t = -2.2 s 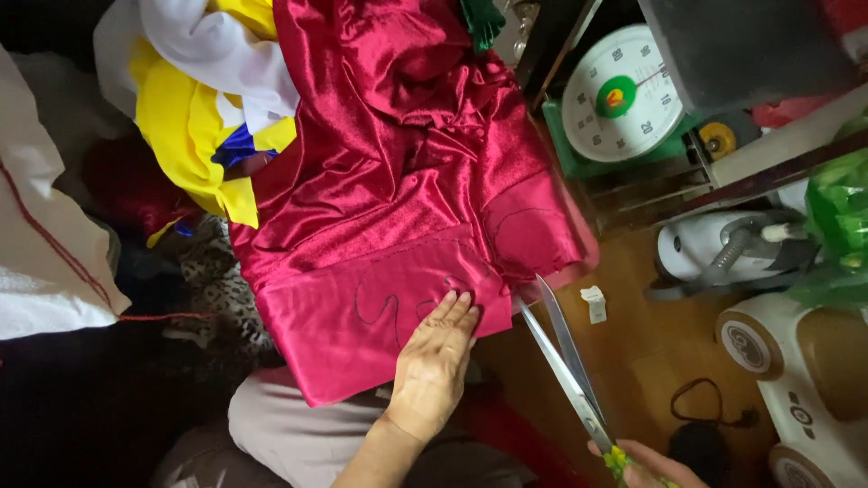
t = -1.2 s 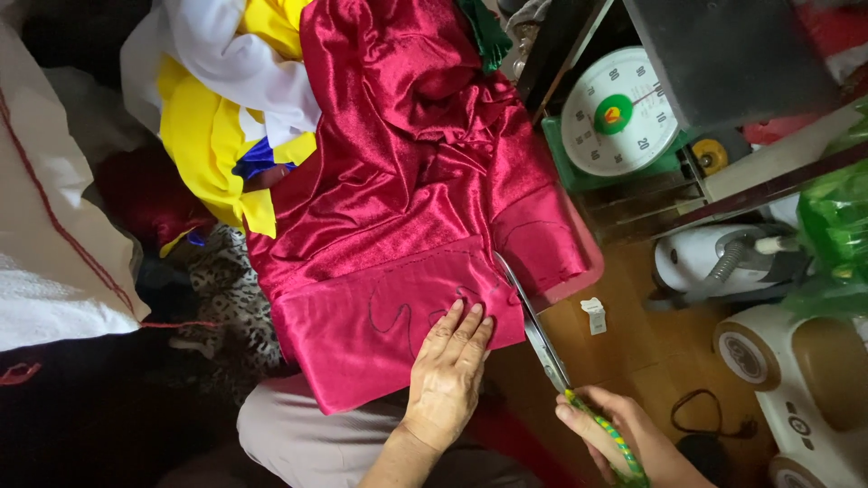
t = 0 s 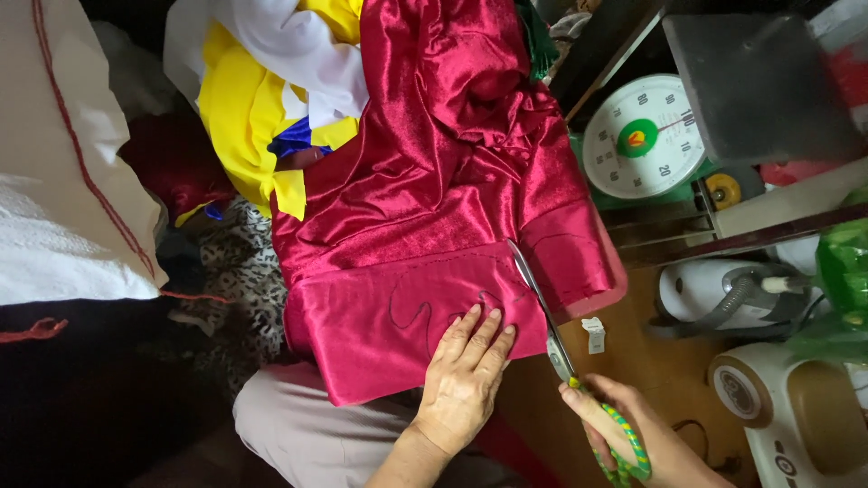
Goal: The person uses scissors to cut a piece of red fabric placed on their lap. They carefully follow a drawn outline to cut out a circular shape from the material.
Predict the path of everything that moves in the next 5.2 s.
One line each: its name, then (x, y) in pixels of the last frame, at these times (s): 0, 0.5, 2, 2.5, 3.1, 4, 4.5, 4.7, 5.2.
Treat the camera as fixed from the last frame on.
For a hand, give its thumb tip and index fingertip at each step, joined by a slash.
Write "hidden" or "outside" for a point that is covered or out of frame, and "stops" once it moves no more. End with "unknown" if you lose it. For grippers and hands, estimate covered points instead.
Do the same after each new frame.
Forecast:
scissors with green and yellow handles: (562, 362) (587, 350) (595, 219) (572, 225) (593, 212) (586, 226) (531, 240) (529, 237) (521, 234)
red fabric piece with wavy outline: (420, 323) (420, 323) (420, 323) (420, 323) (411, 324) (393, 328) (388, 331) (385, 335) (379, 340)
left hand: (503, 355)/(511, 329) (500, 357)/(509, 329) (496, 362)/(506, 336) (493, 362)/(505, 335) (489, 366)/(501, 335) (486, 372)/(490, 338) (491, 372)/(494, 340) stops
right hand: (559, 390)/(570, 418) (594, 381)/(627, 410) (631, 237)/(619, 227) (608, 246)/(603, 245) (624, 227)/(612, 216) (623, 238)/(608, 236) (566, 258)/(568, 256) (567, 258)/(566, 252) (556, 259)/(548, 248)

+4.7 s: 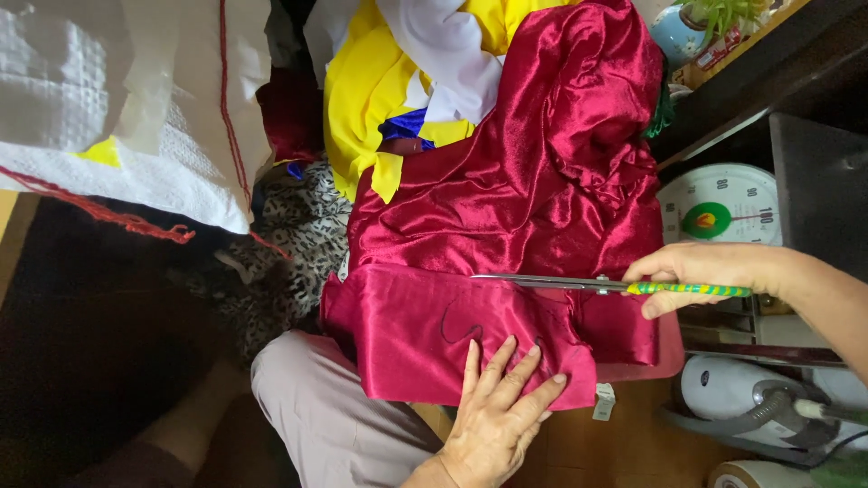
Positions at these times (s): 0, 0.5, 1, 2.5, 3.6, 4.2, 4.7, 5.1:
scissors with green and yellow handles: (606, 285) (601, 279) (596, 285) hidden outside outside (412, 459) (409, 440)
red fabric piece with wavy outline: (475, 338) (473, 339) (468, 344) (483, 382) stops
left hand: (544, 408)/(561, 377) (547, 410)/(563, 378) (546, 412)/(561, 380) (395, 410)/(392, 405) (392, 421)/(397, 419) (385, 423)/(391, 420) (387, 428)/(389, 417) (386, 423)/(389, 411)
right hand: (642, 317)/(641, 310) (634, 314)/(624, 300) (622, 313)/(620, 312) unknown

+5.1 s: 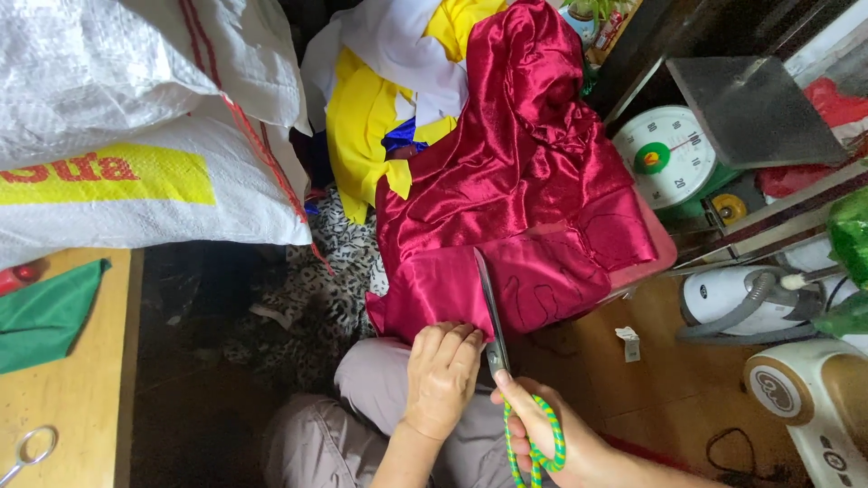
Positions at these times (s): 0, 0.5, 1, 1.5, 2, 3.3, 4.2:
scissors with green and yellow handles: (499, 362) (498, 354) (501, 355) (501, 357) (513, 359) (644, 249) (586, 222)
left hand: (481, 339)/(480, 331) (481, 339)/(480, 331) (506, 322)/(479, 327) (530, 375)/(520, 382) (479, 323)/(472, 357) (517, 314)/(528, 271) (535, 327)/(531, 270)
right hand: (501, 371)/(493, 403) (501, 367)/(494, 399) (497, 373)/(497, 406) (500, 394)/(519, 420) (519, 377)/(520, 417) (676, 269)/(684, 271) (615, 237)/(629, 230)

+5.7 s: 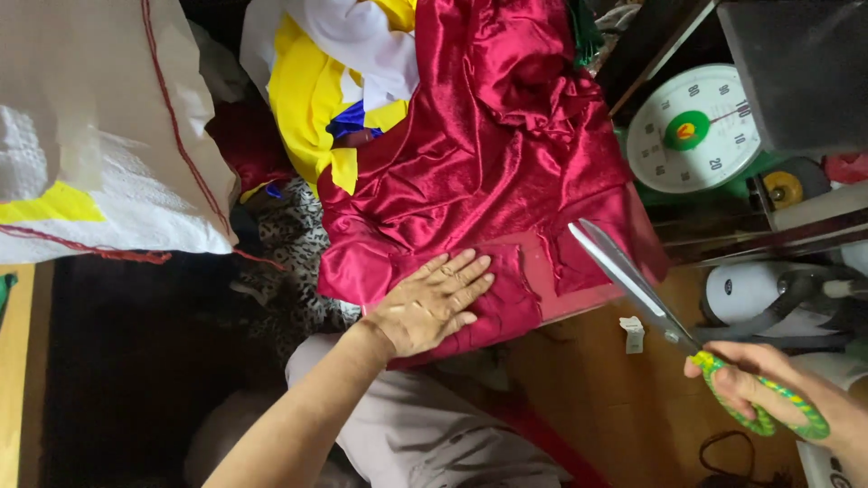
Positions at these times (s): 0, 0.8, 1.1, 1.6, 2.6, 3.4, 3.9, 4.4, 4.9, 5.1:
scissors with green and yellow handles: (675, 333) (743, 371) (765, 354) (780, 228) (709, 199) (674, 192) (660, 193) (723, 274) (711, 335) (707, 327)
small red fabric piece with circle outline: (586, 253) (603, 242) (596, 234) (602, 234) (605, 235) (602, 238) (607, 242) (589, 261) (584, 272) (584, 262)
left hand: (476, 319)/(493, 276) (622, 300)/(634, 282) (604, 287)/(620, 280) (614, 274)/(625, 270) (622, 270)/(630, 264) (625, 266)/(632, 262) (617, 268)/(627, 268) (605, 304)/(606, 295) (567, 260)/(544, 249) (563, 249)/(555, 246)
right hand: (709, 369)/(686, 376) (772, 403)/(725, 413) (799, 385)/(767, 387) (819, 261)/(804, 261) (753, 223)/(748, 218) (718, 216)/(717, 205) (698, 222)/(725, 189) (740, 316)/(743, 320) (706, 376)/(689, 372) (687, 359)/(679, 363)

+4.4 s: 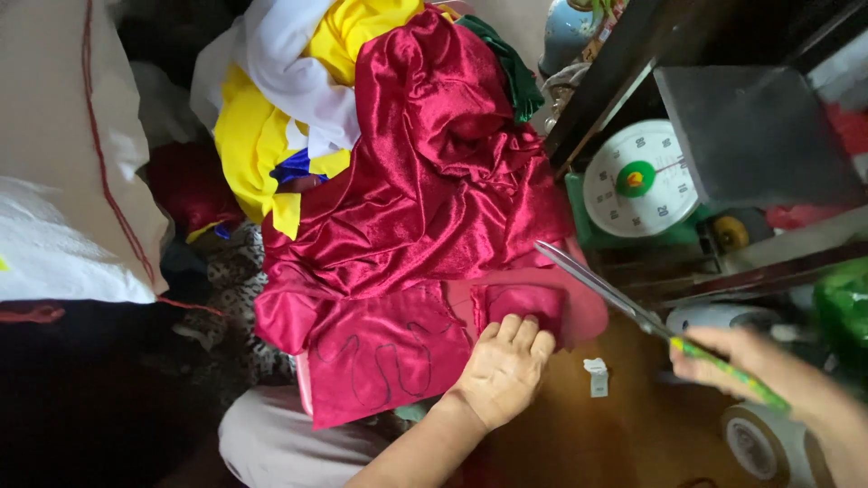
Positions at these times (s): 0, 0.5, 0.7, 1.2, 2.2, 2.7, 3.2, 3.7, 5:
scissors with green and yellow handles: (651, 325) (637, 386) (630, 376) (554, 267) (521, 259) stops
small red fabric piece with circle outline: (522, 310) (523, 320) (520, 311) (470, 357) (353, 470) outside outside (341, 426) (436, 391)
left hand: (538, 356)/(538, 346) (506, 308)/(483, 296) (499, 298)/(490, 295) (438, 362)/(435, 314) outside/(295, 431) (296, 473)/outside (303, 431)/(310, 415) outside/(279, 413) (371, 364)/(368, 357)
right hand: (669, 367)/(673, 371) (637, 431)/(623, 426) (617, 413)/(611, 417) (545, 318)/(571, 294) (409, 431)/(394, 442) (374, 475)/(370, 485) (361, 440)/(341, 447) (417, 385)/(399, 373) (470, 391)/(462, 360)

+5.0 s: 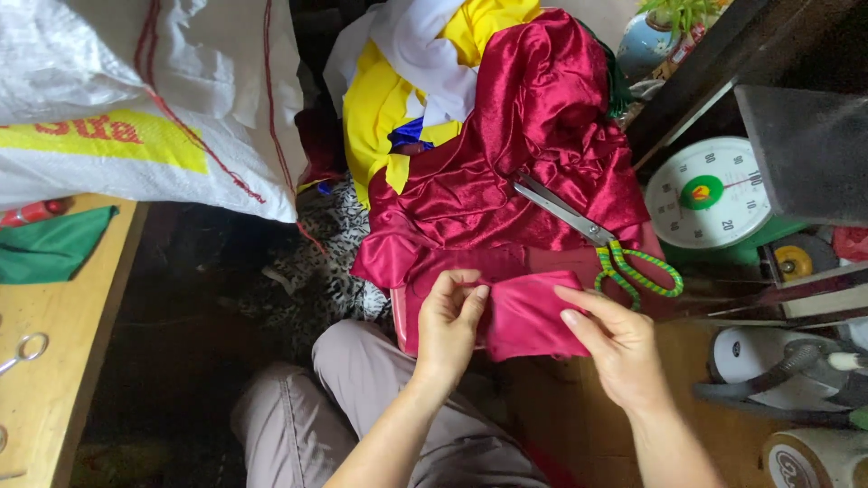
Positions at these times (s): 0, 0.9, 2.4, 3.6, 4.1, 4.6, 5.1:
scissors with green and yellow handles: (598, 236) (598, 236) (598, 236) (598, 236) (597, 235) (592, 231) (637, 331)
large red satin fabric: (519, 149) (531, 125) (524, 135) stops
small red fabric piece with circle outline: (534, 316) (585, 318) (522, 291) (522, 288) (508, 288) stops
left hand: (479, 288)/(476, 283) (459, 219)/(452, 188) (486, 352)/(481, 356) (523, 334)/(525, 289) (550, 348)/(551, 293) (539, 327)/(548, 304) (545, 311)/(544, 303)
right hand: (566, 317)/(560, 292) (603, 320)/(594, 297) (553, 287)/(544, 267) (547, 306)/(539, 278) (636, 278)/(628, 249) (626, 281)/(605, 231) (642, 371)/(646, 370)

